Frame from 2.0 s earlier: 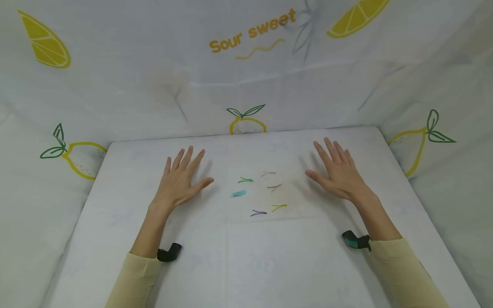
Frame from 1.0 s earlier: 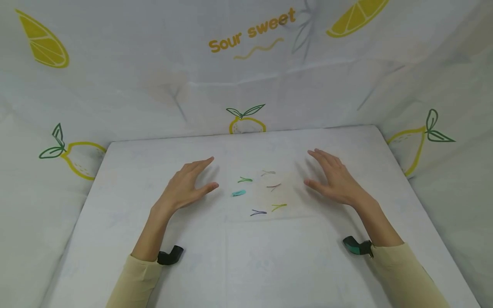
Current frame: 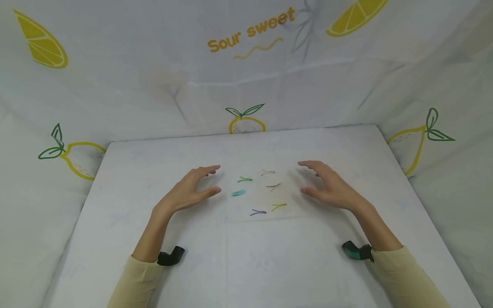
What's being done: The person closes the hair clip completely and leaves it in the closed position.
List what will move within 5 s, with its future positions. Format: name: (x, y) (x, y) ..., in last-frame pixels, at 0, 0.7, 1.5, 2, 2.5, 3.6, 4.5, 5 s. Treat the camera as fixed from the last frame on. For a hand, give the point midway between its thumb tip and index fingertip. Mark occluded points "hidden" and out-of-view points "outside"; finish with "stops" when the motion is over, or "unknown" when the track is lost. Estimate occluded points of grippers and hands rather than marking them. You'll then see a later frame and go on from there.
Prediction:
left hand: (224, 180) (232, 187) (239, 194) (244, 198) (250, 203) (267, 209) (276, 208) (279, 209)
right hand: (307, 178) (300, 189) (294, 198) (293, 200) (290, 202) stops

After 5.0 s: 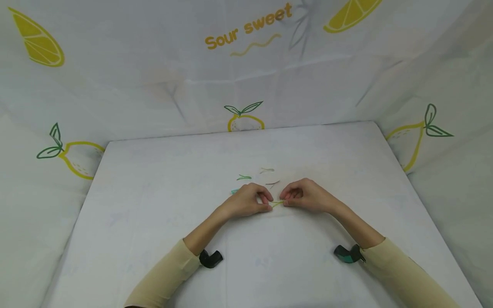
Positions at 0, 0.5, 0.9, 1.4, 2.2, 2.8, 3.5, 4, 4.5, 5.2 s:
yellow hair clip: (277, 204) (277, 203) (277, 204) (277, 204) (276, 198) stops
left hand: (278, 207) (278, 206) (279, 207) (280, 209) (277, 201) (276, 195) (277, 198) stops

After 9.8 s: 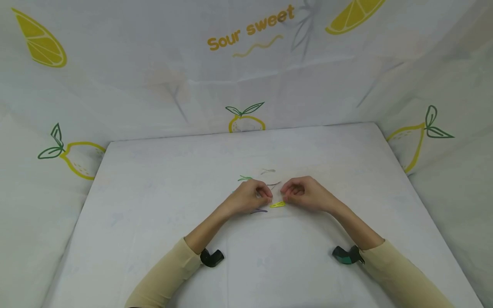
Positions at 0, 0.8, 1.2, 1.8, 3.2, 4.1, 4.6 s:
left hand: (277, 200) (273, 190) (273, 187) (273, 188) (274, 190) (275, 188) (274, 185)
right hand: (290, 197) (288, 186) stops

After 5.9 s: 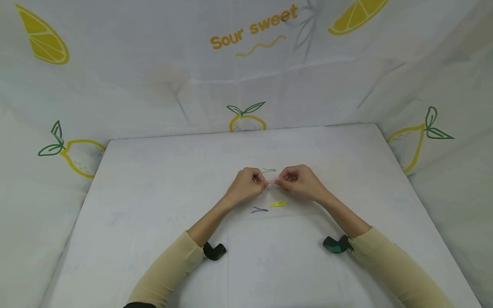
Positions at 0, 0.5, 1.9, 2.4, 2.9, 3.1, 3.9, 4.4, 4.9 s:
pink hair clip: (272, 181) (272, 181) (274, 180) (274, 181) (275, 182) (275, 182) (276, 184) (276, 187) (277, 191)

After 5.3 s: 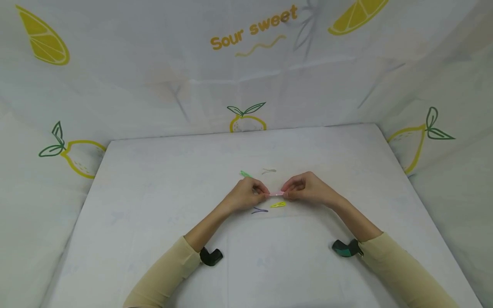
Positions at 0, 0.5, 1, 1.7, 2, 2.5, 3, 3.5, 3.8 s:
right hand: (290, 196) (290, 199) (289, 199) (290, 199) (290, 199) (289, 197) (288, 194) (287, 188) (285, 185)

